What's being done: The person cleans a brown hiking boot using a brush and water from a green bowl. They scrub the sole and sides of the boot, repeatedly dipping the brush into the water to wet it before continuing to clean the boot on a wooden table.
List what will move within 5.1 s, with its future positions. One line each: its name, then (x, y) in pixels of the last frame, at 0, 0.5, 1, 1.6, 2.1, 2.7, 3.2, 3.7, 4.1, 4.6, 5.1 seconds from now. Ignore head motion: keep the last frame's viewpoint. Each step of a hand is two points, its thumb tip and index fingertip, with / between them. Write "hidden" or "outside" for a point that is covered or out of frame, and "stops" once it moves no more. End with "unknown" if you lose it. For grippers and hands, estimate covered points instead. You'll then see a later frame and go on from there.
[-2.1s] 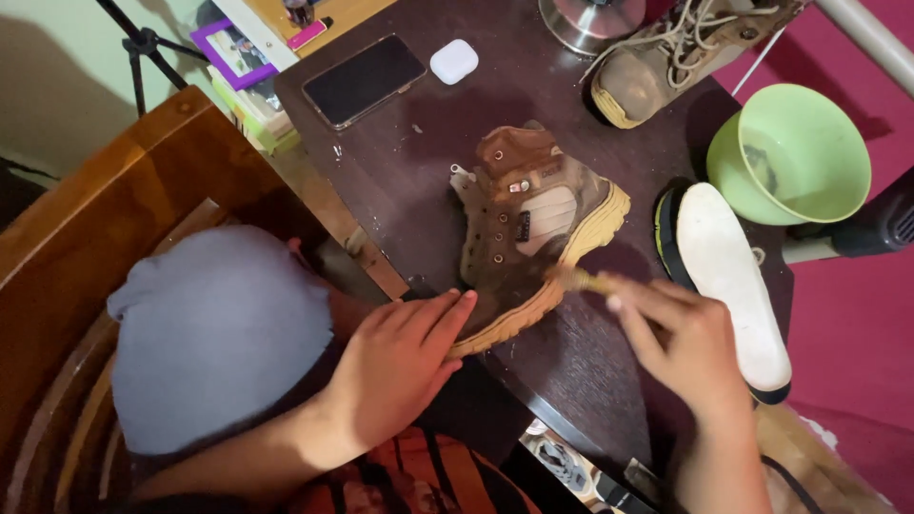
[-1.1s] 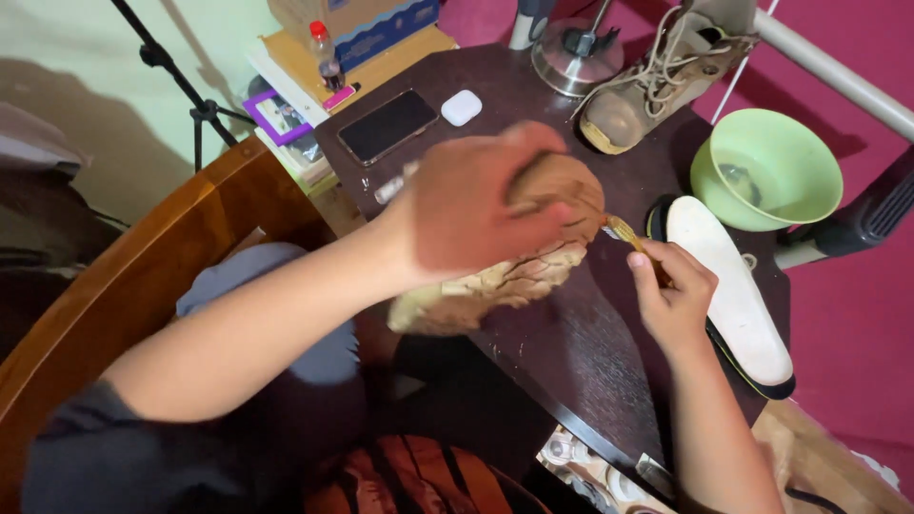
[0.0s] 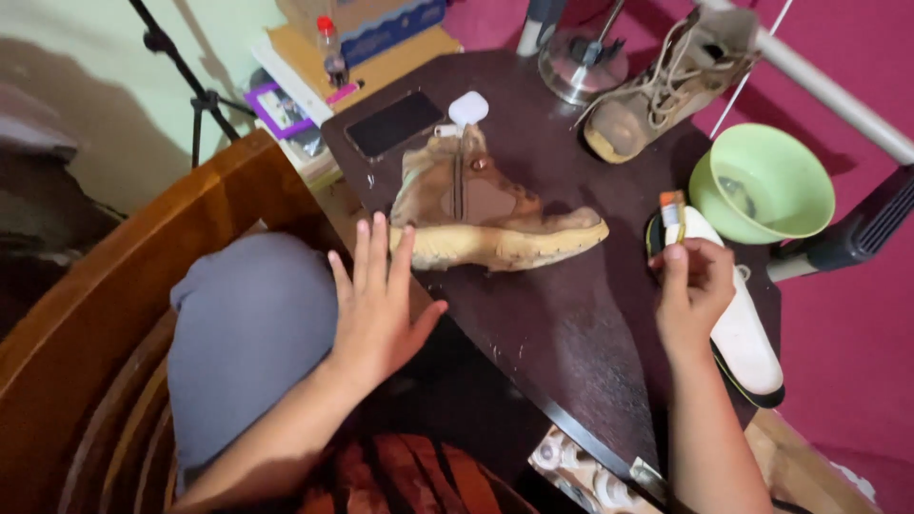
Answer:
brown unlaced hiking boot with zipper: (478, 214) (486, 208) (492, 210) (500, 221) (500, 223) (486, 228) (487, 223) (486, 223) (490, 224) (500, 235) (505, 237)
yellow toothbrush: (676, 231) (768, 179) (768, 181) (904, 111) (790, 155) (649, 210) (633, 228) (635, 231) (624, 239) (640, 237) (623, 254)
left hand: (444, 302)/(408, 223) (425, 263)/(396, 224) (435, 255)/(415, 217) (454, 276)/(433, 234) (459, 280)/(430, 222) (441, 290)/(418, 238) (434, 281)/(418, 243) (436, 283)/(428, 249) (443, 289)/(435, 255) (464, 305)/(456, 269) (467, 316)/(462, 276)
right hand: (679, 241)/(684, 241) (776, 218)/(788, 218) (801, 175)/(802, 183) (890, 161)/(872, 161) (860, 209)/(847, 198) (666, 232)/(660, 220) (643, 236)/(635, 242) (646, 228)/(650, 254) (626, 239)/(638, 259) (643, 242)/(655, 251) (631, 249)/(649, 248)

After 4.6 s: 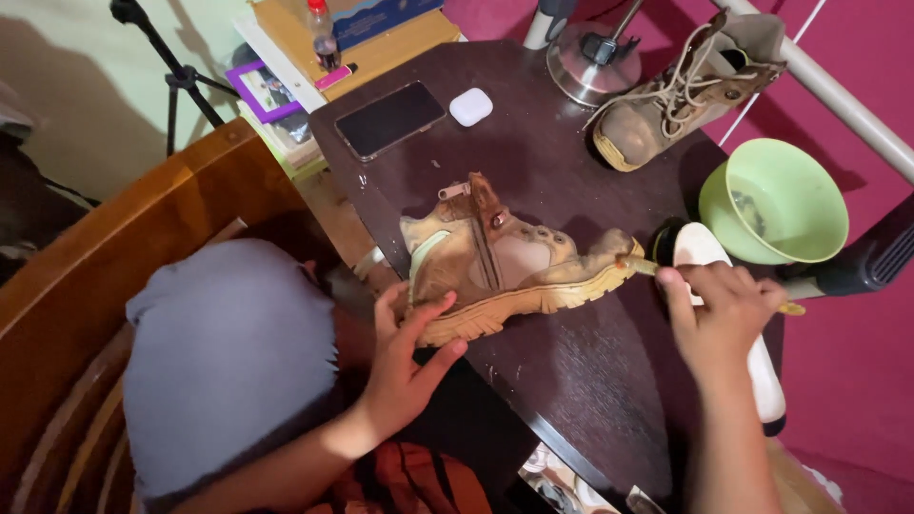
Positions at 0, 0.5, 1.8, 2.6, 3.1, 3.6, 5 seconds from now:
yellow toothbrush: (651, 270) (632, 288) (629, 292) (590, 311) (588, 297) (602, 299) (579, 326)
left hand: (459, 342)/(452, 301) (462, 354)/(458, 307) (464, 371)/(484, 340) (471, 378)/(489, 349) (478, 382)/(493, 352) (475, 384)/(491, 346) (473, 381)/(489, 346)
right hand: (655, 276)/(665, 286) (642, 284)/(661, 283) (626, 296)/(630, 300) (599, 312)/(606, 310) (593, 302)/(597, 293) (626, 322)/(607, 309) (610, 333)/(587, 333)

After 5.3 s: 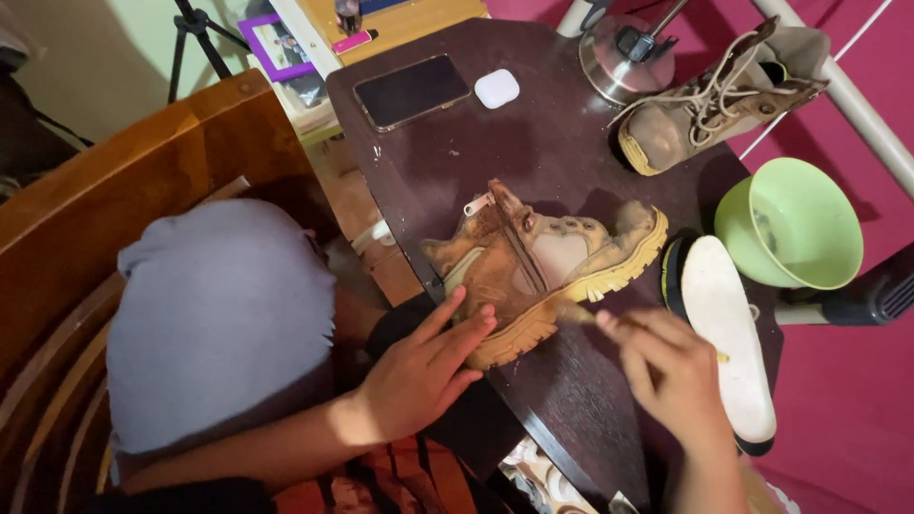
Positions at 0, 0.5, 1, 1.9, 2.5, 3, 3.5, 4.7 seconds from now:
yellow toothbrush: (591, 317) (555, 344) (595, 313) (560, 345) (575, 315) (571, 341) (559, 341) (583, 319)
left hand: (482, 373)/(491, 320) (482, 374)/(492, 319) (488, 369)/(496, 314) (509, 366)/(511, 309) (511, 367)/(513, 309) (499, 362)/(513, 318) (483, 358)/(503, 335) (479, 352)/(503, 343)
right hand: (617, 338)/(593, 331) (595, 348)/(575, 352) (615, 343)/(594, 331) (589, 374)/(563, 352) (608, 351)/(584, 340) (617, 349)/(591, 345) (596, 351)/(571, 341) (627, 344)/(600, 325)

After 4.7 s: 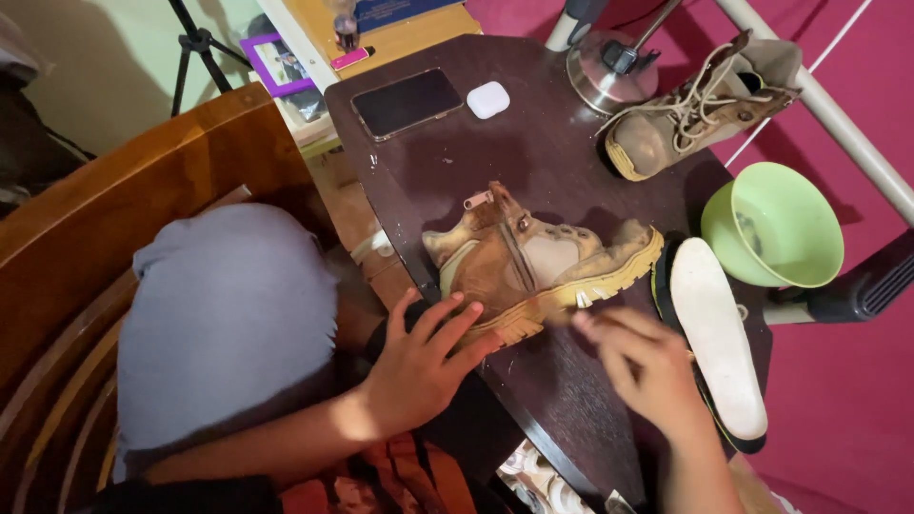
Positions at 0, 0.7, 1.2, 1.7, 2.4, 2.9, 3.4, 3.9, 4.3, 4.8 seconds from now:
brown unlaced hiking boot with zipper: (533, 267) (530, 266) (526, 265) (524, 262) (524, 265) (511, 280) stops
yellow toothbrush: (571, 316) (604, 319) (601, 303) (638, 282) (620, 300) (660, 311) (650, 292) (661, 277) (654, 272) (648, 302)
left hand: (472, 348)/(494, 338) (447, 356)/(506, 335) (434, 353)/(503, 334) (431, 355)/(501, 334) (494, 346)/(520, 321) (440, 344)/(477, 334) (421, 344)/(489, 333) stops
right hand: (613, 338)/(587, 320) (645, 341)/(613, 324) (644, 332)/(620, 315) (666, 315)/(649, 311) (652, 330)/(636, 326) (688, 337)/(670, 328) (671, 307)/(662, 303) (679, 295)/(676, 316) (663, 280)/(677, 323) (663, 299)/(688, 338)

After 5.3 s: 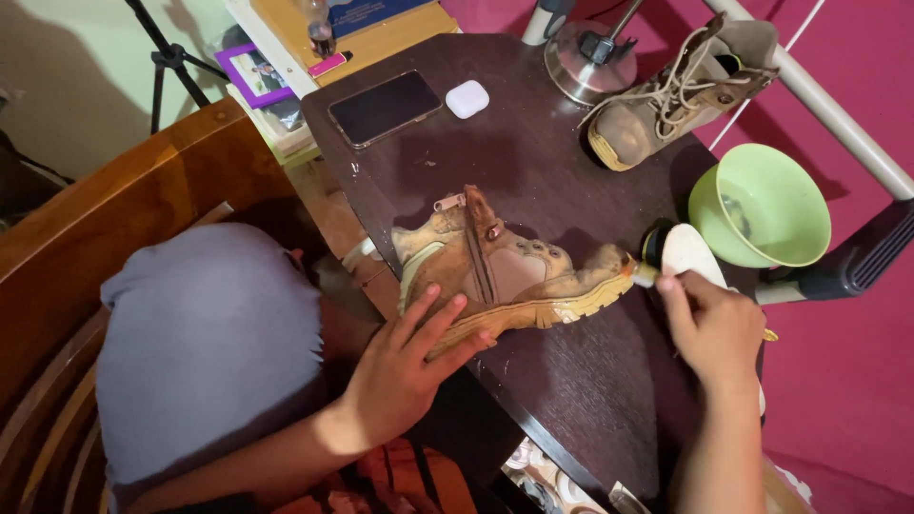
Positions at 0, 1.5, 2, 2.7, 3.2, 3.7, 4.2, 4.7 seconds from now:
brown unlaced hiking boot with zipper: (500, 273) (511, 278) (510, 279) (529, 285) stops
yellow toothbrush: (653, 278) (656, 297) (610, 319) (646, 298) (618, 300) (608, 324) (592, 307) (561, 355)
left hand: (426, 350)/(487, 334) (432, 365)/(489, 353) (447, 365)/(485, 352) (475, 386)/(511, 376) stops
right hand: (664, 280)/(678, 307) (625, 301)/(661, 303) (580, 322)/(634, 330) (611, 303)/(655, 306) (584, 318)/(620, 311) (622, 328)/(613, 328) (610, 325)/(604, 331) (586, 351)/(586, 359)

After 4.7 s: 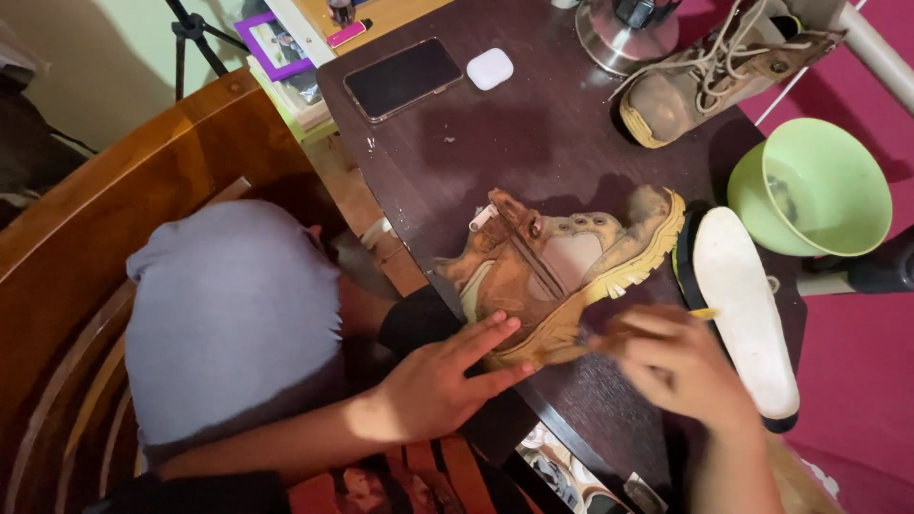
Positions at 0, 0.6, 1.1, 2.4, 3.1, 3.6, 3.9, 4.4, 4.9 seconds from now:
yellow toothbrush: (583, 348) (582, 354) (693, 379) (597, 352) (606, 325) (661, 290) (664, 289) (693, 234) (693, 271)
left hand: (485, 378)/(530, 367) (490, 386)/(535, 385) (502, 400)/(512, 379) (495, 402)/(491, 397) (479, 408)/(490, 397) stops
right hand: (610, 345)/(609, 353) (620, 357)/(594, 356) (578, 379)/(554, 361) (621, 358)/(600, 353) (637, 333)/(625, 335) (680, 310)/(671, 321) (686, 310)/(675, 313) (710, 270)/(702, 259) (717, 289)/(705, 296)

